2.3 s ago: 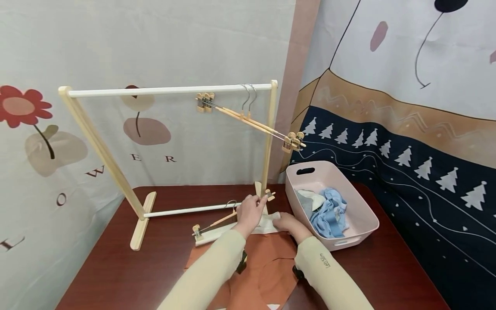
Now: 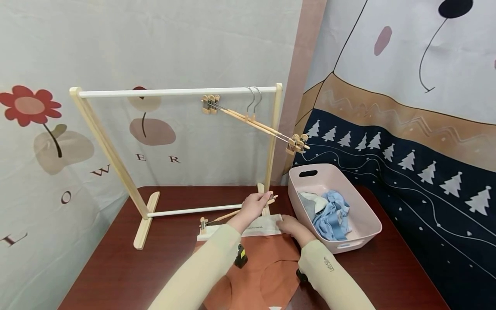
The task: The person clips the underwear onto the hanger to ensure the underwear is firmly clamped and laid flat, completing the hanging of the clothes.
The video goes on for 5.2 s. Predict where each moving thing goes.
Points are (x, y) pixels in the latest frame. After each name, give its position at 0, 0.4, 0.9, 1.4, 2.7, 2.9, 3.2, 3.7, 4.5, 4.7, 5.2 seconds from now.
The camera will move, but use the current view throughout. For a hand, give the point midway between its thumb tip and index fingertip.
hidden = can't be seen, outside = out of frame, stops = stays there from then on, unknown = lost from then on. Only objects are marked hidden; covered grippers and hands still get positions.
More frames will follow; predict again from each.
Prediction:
orange underwear with white waistband: (259, 263) (259, 262) (258, 262) (258, 262) (258, 261) (258, 261) (258, 261) (257, 261) (248, 262) (246, 263) (245, 265)
wooden clip hanger: (235, 214) (236, 215) (236, 215) (236, 213) (235, 213) (235, 212) (235, 212) (236, 212) (243, 220) stops
left hand: (264, 196) (268, 201) (267, 198) (264, 194) (263, 196) (263, 195) (264, 196) (266, 198) (226, 204) (204, 214) (193, 224)
right hand: (272, 219) (271, 222) (271, 218) (270, 214) (271, 208) (274, 208) (275, 207) (275, 208) (275, 215) (272, 217) (273, 220)

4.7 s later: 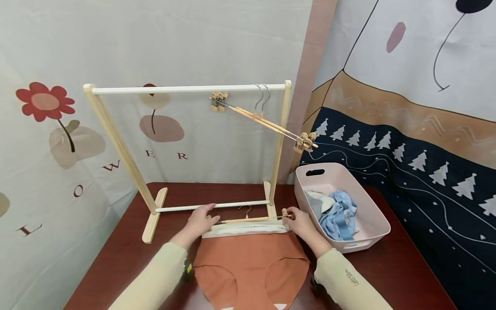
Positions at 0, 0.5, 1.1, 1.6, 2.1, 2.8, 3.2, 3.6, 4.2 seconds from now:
orange underwear with white waistband: (251, 260) (250, 262) (249, 264) (242, 267) (244, 269) (247, 260) (247, 257) (246, 251) (233, 195)
wooden clip hanger: (247, 219) (248, 220) (248, 221) (246, 225) (249, 227) (249, 211) (249, 209) (248, 201) (228, 157)
left hand: (211, 211) (200, 220) (201, 219) (199, 224) (202, 225) (146, 198) (122, 168) (127, 174) (127, 175)
right hand: (278, 215) (279, 218) (265, 214) (241, 226) (243, 224) (241, 210) (241, 209) (240, 201) (219, 156)

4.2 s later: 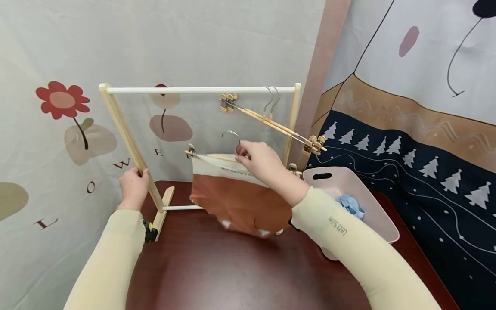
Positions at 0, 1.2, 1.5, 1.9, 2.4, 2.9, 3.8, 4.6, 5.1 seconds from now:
orange underwear with white waistband: (240, 195) (233, 163) (232, 165) (235, 167) (229, 162) (186, 171) (187, 167) (185, 164) (190, 164)
wooden clip hanger: (236, 158) (230, 126) (228, 124) (228, 126) (213, 126) (182, 125) (175, 126) stops
right hand: (228, 157) (221, 121) (228, 128) (244, 139) (224, 135) (183, 139) (182, 151) (184, 154) (236, 203)

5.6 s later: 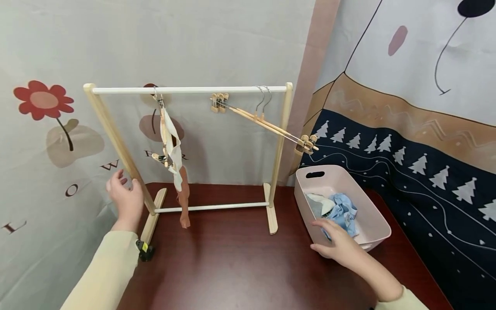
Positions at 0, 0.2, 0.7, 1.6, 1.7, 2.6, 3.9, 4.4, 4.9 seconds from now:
grey underwear with white waistband: (319, 205) (319, 205) (319, 205) (319, 205) (319, 205) (315, 205) (325, 200) (300, 204) (267, 216)
left hand: (120, 175) (131, 190) (188, 253) (311, 218) (315, 222) (311, 227) (305, 177) (284, 173) (253, 189)
right hand: (304, 234) (326, 241) (332, 249) (326, 254) stops

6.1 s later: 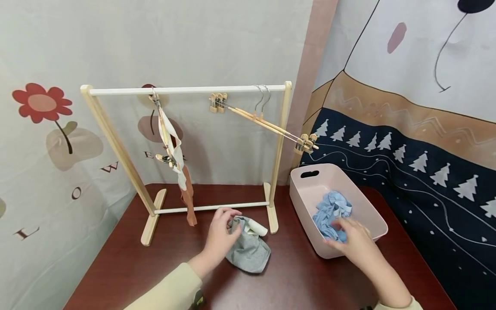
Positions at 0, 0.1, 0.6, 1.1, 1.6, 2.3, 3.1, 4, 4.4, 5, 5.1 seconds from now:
grey underwear with white waistband: (249, 245) (250, 246) (242, 240) (241, 235) (248, 235) (251, 239) (251, 233) (248, 235) (248, 233) (253, 238) (253, 238)
left hand: (235, 223) (244, 233) (255, 255) (235, 253) (219, 234) (232, 246) (226, 233) (206, 217) (203, 217) (194, 217) (195, 218)
right hand: (319, 234) (310, 229) (255, 234) (261, 233) (273, 227) (269, 240) (275, 228) (276, 232) (282, 217) (292, 209) (293, 209)

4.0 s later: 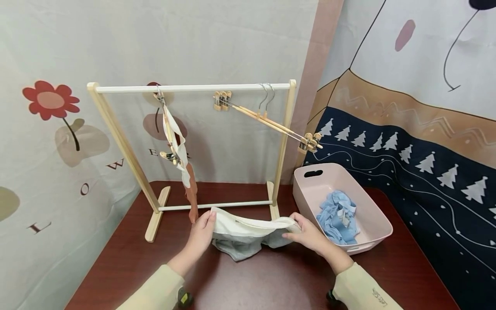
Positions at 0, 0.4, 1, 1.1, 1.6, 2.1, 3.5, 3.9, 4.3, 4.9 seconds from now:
grey underwear with white waistband: (250, 234) (251, 232) (255, 236) (256, 237) (262, 260) (258, 258) stops
left hand: (209, 215) (206, 215) (197, 215) (198, 216) (209, 228) (213, 219) (226, 233) (236, 241) (233, 244) outside
right hand: (279, 231) (285, 217) (295, 208) (296, 209) (292, 217) (290, 223) (274, 244) (275, 236) (275, 240) (274, 297)

